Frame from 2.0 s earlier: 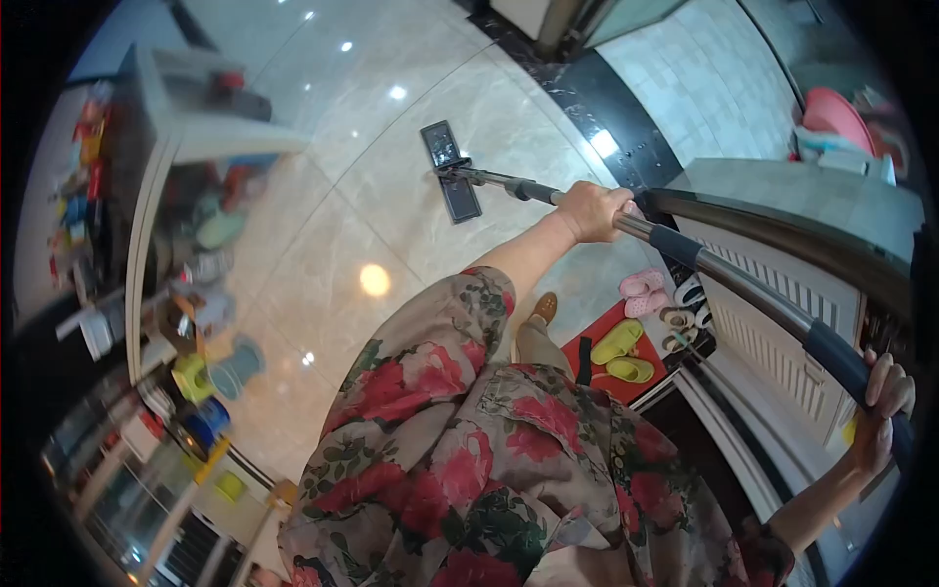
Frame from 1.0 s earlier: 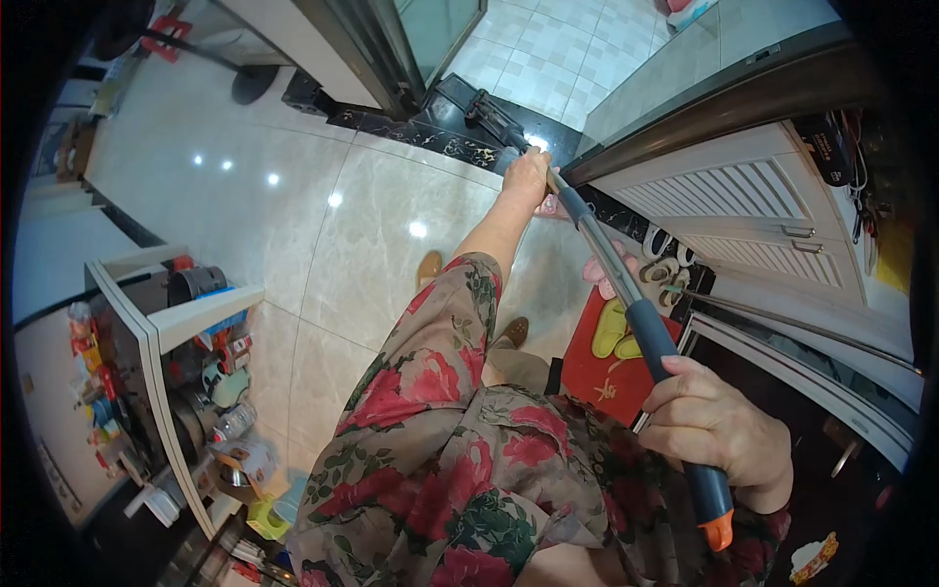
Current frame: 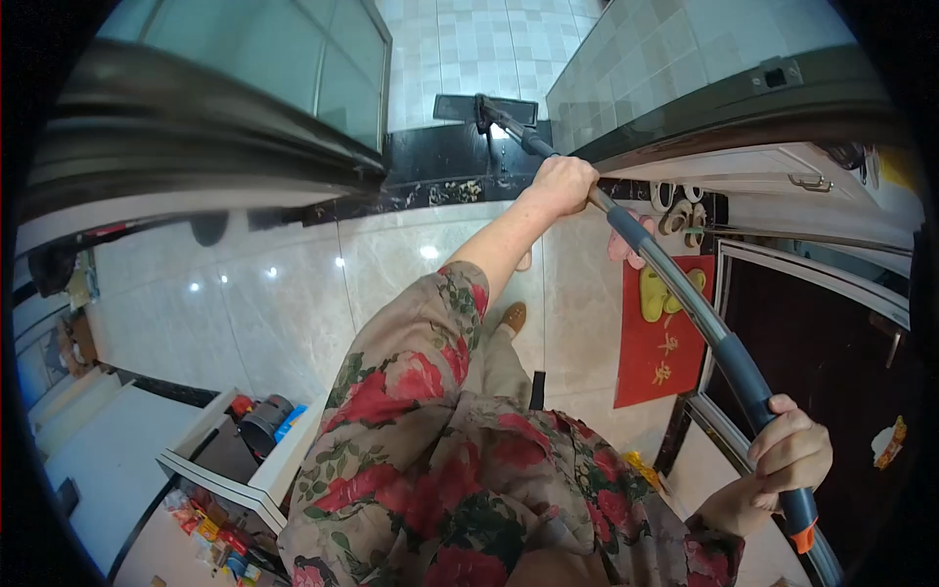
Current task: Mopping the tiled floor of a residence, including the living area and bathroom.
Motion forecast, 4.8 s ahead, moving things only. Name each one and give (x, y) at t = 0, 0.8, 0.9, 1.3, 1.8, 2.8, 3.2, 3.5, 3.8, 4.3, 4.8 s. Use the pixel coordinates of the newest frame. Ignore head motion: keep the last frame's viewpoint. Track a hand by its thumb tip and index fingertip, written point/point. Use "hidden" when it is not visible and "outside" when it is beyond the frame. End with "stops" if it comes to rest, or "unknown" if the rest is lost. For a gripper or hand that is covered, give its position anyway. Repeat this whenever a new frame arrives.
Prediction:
flat mop with grey metal handle: (605, 203) (580, 163) (558, 129) (520, 30) outside outside outside outside hidden outside hidden
left hand: (586, 197)/(588, 189) (576, 162)/(567, 166) (560, 140)/(552, 143) (528, 62)/(516, 60) (516, 7)/(515, 7) outside outside outside outside outside outside
right hand: (749, 505)/(765, 491) (748, 421)/(744, 439) (718, 375)/(720, 400) (624, 102)/(641, 111) outside unknown

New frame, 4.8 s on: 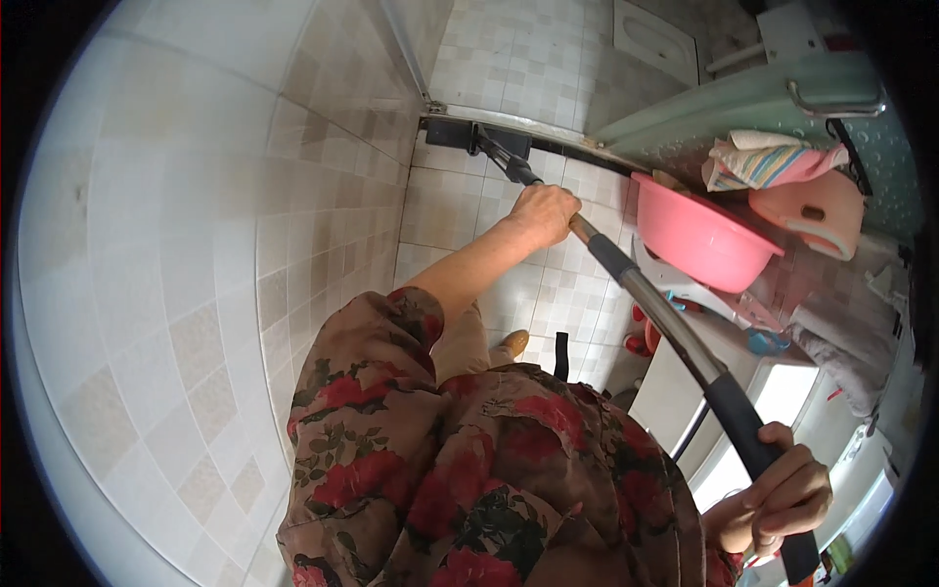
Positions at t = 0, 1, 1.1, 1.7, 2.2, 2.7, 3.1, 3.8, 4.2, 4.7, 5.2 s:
flat mop with grey metal handle: (588, 233) (568, 281) (590, 295) (658, 241) (593, 244) (597, 215) (592, 229) (630, 236) (612, 266) (659, 248) (622, 251)
left hand: (562, 218)/(566, 214) (560, 230)/(562, 223) (576, 249)/(579, 240) (685, 307)/(687, 306) (598, 309)/(597, 309) (582, 121)/(574, 139) (604, 211)/(598, 218) (429, 7)/(412, 13) (519, 76)/(535, 61) (603, 118)/(635, 146) (606, 125)/(593, 112)
right hand: (745, 545)/(764, 530) (747, 571)/(762, 547) (773, 562)/(781, 542) (768, 559)/(775, 541) (608, 421)/(611, 422) (619, 416)/(629, 401) (597, 353)/(623, 317) (649, 521)/(644, 497) (634, 478)/(628, 453) (656, 479)/(653, 454) (650, 430)/(655, 431)

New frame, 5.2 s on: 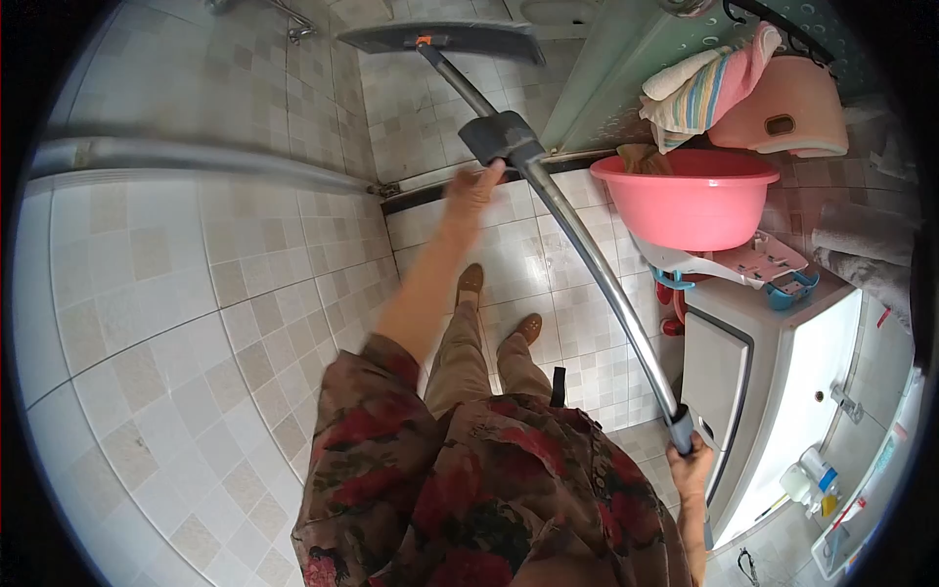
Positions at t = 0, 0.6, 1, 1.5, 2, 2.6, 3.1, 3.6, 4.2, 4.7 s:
flat mop with grey metal handle: (599, 269) (587, 296) (568, 282) (560, 284) (477, 148) (398, 83) (385, 73) (390, 81) (421, 108) (428, 157)
left hand: (503, 169)/(493, 155) (296, 78)/(299, 78) (426, 128)/(433, 99) (530, 209)/(539, 223) (436, 105)/(459, 127) (317, 49)/(310, 40) (306, 39)/(301, 40) (315, 42)/(305, 35) (410, 91)/(429, 102) (406, 115)/(420, 121)
right hand: (676, 443)/(683, 442) (688, 490)/(692, 492) (628, 468)/(630, 463) (574, 343)/(579, 347) (487, 192)/(489, 193) (405, 111)/(424, 119) (383, 90)/(408, 94) (395, 101)/(415, 101) (400, 113)/(419, 111) (423, 212)/(432, 207)

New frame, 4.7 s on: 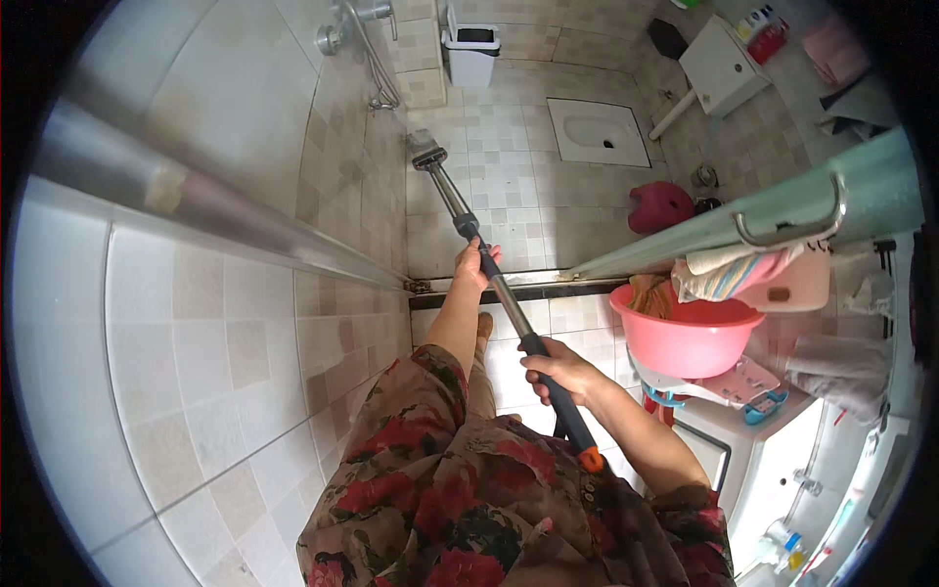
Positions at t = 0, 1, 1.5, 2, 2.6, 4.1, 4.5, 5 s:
flat mop with grey metal handle: (503, 293) (510, 297) (512, 307) (511, 318) (504, 293) (500, 271) (505, 282) (518, 298)
left hand: (472, 234)/(482, 243) (469, 222)/(475, 234) (465, 212)/(473, 226) (480, 253)/(488, 266) (451, 201)/(459, 214) (467, 210)/(471, 218) (450, 200)/(464, 212) (494, 250)/(503, 266)
right hand: (523, 363)/(520, 353) (571, 422)/(578, 420) (604, 537)/(604, 521) (531, 398)/(540, 399) (620, 529)/(628, 523) (594, 428)/(601, 410) (614, 488)/(614, 471) (577, 421)/(580, 407)

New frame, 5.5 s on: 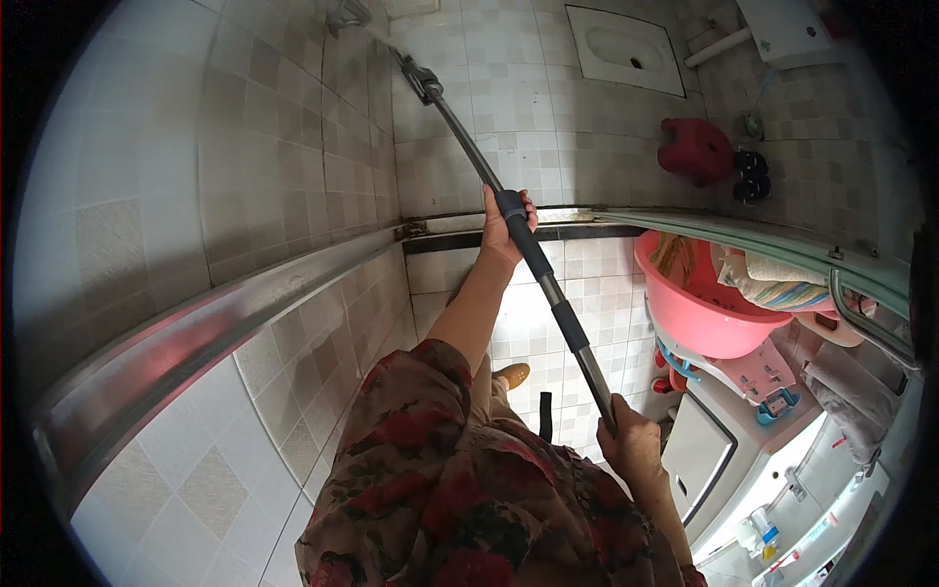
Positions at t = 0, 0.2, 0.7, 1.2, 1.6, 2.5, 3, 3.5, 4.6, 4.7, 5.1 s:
flat mop with grey metal handle: (538, 264) (548, 256) (552, 274) (556, 285) (548, 285) (514, 271) (532, 276) (541, 281) (538, 268) (530, 260) (528, 242)
left hand: (484, 184)/(523, 195) (493, 175)/(533, 187) (495, 193)/(537, 202) (502, 204)/(542, 214) (502, 204)/(532, 218) (480, 154)/(476, 165) (481, 155)/(482, 170) (519, 202)/(521, 216) (480, 178)/(492, 202) (456, 158)/(447, 165) (361, 31)/(340, 22)
right hand: (605, 423)/(614, 408) (614, 423)/(623, 405) (623, 442)/(632, 425) (618, 452)/(628, 435) (605, 449)/(612, 430) (540, 358)/(534, 355) (614, 489)/(619, 472) (598, 440)/(603, 440) (595, 418)/(600, 416) (594, 414)/(598, 412) (600, 410)/(616, 405)

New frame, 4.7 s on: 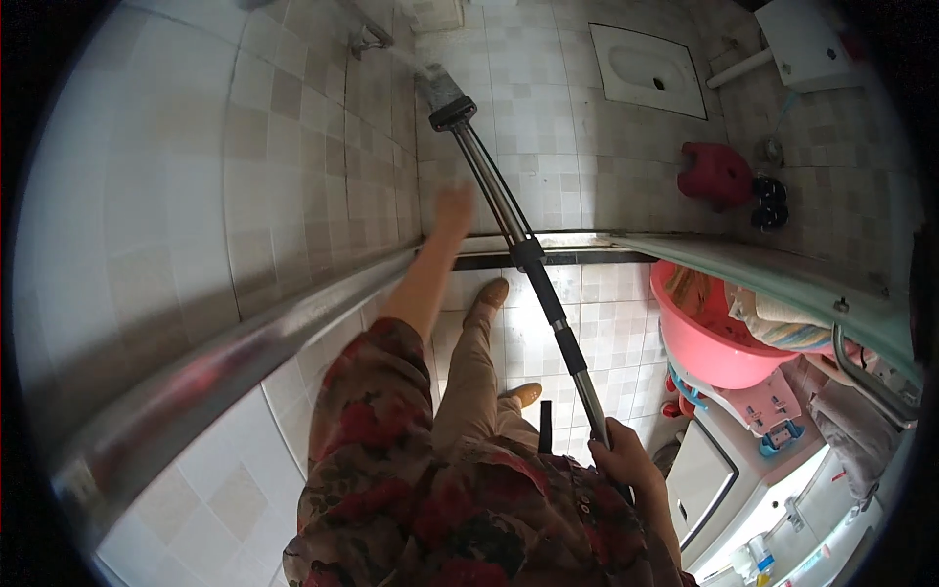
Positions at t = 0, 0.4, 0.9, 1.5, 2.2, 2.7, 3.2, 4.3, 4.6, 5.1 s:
flat mop with grey metal handle: (546, 293) (545, 275) (530, 262) (558, 344) (600, 492) (609, 496) (635, 504) (612, 490) (603, 517) (575, 557)
left hand: (479, 185)/(470, 191) (387, 53)/(366, 42) (377, 51)/(371, 37) (503, 219)/(512, 236) (607, 450)/(599, 452) (603, 352)/(589, 352) (646, 421)/(635, 427) (624, 364)/(610, 366) (601, 283)/(591, 291) (555, 477)/(560, 471)
right hand: (596, 444)/(601, 442) (601, 442)/(617, 438) (584, 414)/(597, 406) (594, 501)/(601, 492) (598, 586)/(600, 579) outside outside outside outside outside

